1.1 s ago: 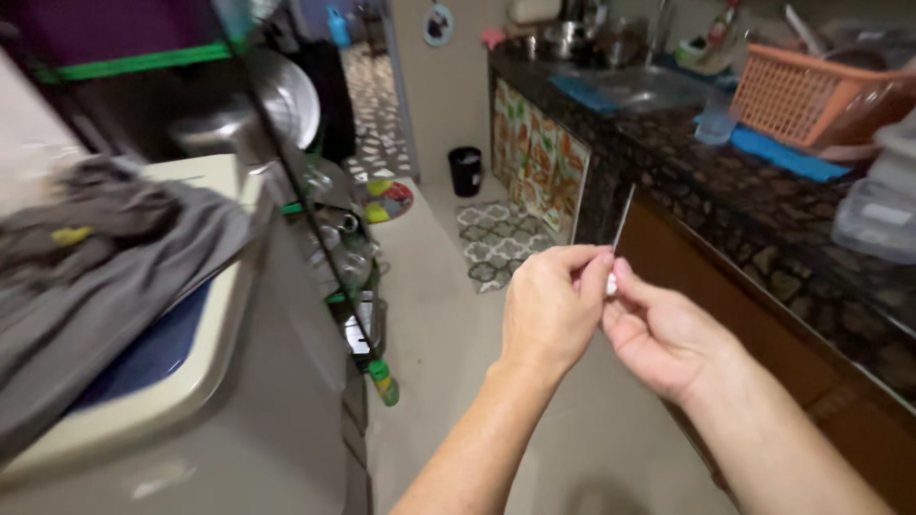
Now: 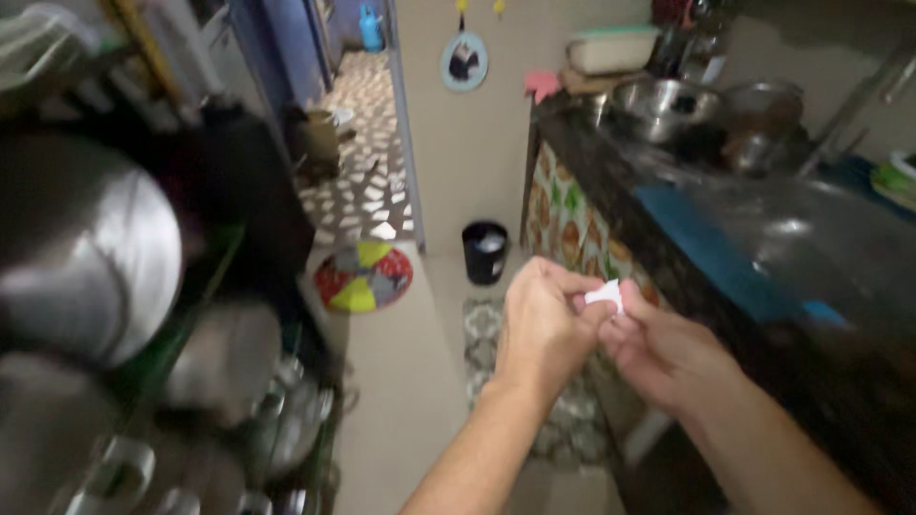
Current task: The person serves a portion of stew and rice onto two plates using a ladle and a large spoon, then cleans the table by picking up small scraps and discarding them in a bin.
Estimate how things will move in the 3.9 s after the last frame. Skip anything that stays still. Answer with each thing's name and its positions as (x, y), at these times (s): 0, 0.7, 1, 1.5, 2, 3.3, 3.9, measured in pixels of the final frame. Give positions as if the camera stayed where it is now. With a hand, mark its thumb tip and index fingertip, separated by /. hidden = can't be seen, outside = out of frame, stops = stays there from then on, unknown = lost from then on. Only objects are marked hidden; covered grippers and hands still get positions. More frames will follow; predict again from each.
small crumpled white paper scrap: (605, 296) (544, 152) (526, 132) (498, 113) (502, 116) hidden hidden
left hand: (606, 303)/(596, 285) (536, 146)/(536, 141) (520, 123)/(520, 120) (491, 105)/(489, 103) (493, 105)/(495, 109) (455, 153)/(459, 150) (478, 105)/(480, 119)
right hand: (627, 282)/(602, 285) (549, 156)/(538, 161) (530, 132)/(521, 137) (506, 115)/(499, 122) (508, 115)/(501, 124) (502, 163)/(502, 166) (508, 113)/(506, 120)

